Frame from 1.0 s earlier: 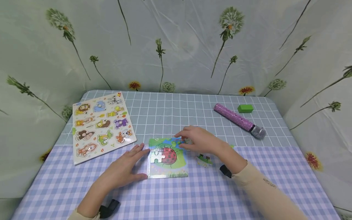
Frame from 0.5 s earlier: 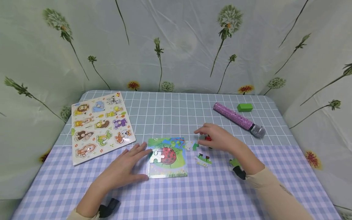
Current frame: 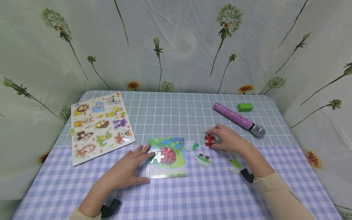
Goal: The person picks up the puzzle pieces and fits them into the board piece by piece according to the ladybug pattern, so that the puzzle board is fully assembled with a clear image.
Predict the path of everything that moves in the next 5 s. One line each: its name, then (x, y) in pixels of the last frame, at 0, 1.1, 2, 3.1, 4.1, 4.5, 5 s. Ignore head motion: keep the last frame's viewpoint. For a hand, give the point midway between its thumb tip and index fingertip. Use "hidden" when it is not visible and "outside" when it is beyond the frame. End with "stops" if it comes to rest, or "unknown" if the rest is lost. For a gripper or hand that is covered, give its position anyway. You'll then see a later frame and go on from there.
red puzzle piece with black spots: (210, 140) (210, 142) (208, 142) (190, 149) (175, 154) (171, 155) (168, 155)
right hand: (207, 141) (210, 142) (209, 142) (190, 149) (176, 154) (171, 155) (167, 157)

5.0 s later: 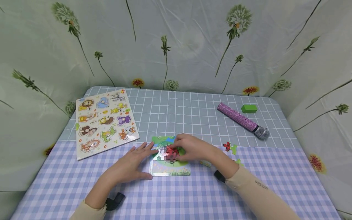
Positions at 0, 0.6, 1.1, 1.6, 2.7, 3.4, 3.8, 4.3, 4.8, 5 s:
right hand: (171, 155) (170, 157) (169, 157) (168, 157) (199, 147) (221, 145) (228, 147) (229, 148) stops

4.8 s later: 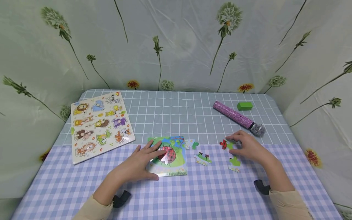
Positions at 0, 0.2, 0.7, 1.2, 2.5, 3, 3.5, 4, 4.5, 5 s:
red and green puzzle piece: (227, 145) (227, 145) (227, 145) (226, 146) (210, 144) (199, 147) (187, 151) (178, 155) stops
right hand: (226, 146) (227, 147) (227, 148) (227, 148) (212, 146) (201, 148) (189, 152) (180, 157) (176, 157) (176, 157)

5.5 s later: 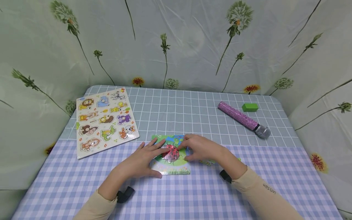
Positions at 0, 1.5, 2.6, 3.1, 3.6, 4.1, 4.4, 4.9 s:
right hand: (179, 156) (181, 153) (194, 145) (195, 144) (196, 142) (195, 145) stops

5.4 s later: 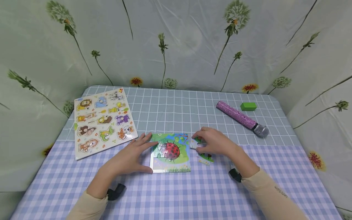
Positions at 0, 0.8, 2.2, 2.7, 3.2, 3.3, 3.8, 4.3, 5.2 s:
white and green corner puzzle piece: (195, 143) (182, 151) (161, 162) stops
right hand: (194, 145) (180, 154) (160, 164) (158, 165) (157, 166) (157, 166) (157, 164) (157, 164) (182, 151)

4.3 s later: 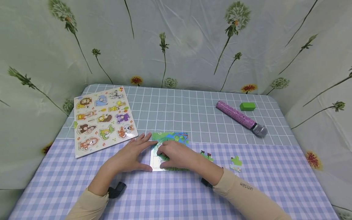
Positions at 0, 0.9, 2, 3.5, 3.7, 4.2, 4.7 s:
green puzzle piece with black ladybug legs: (206, 156) (206, 156) (206, 157) (205, 158) (202, 158) (191, 159) (184, 159)
right hand: (157, 163) (182, 150) (202, 159) (201, 160) (198, 160) (187, 161) (180, 162)

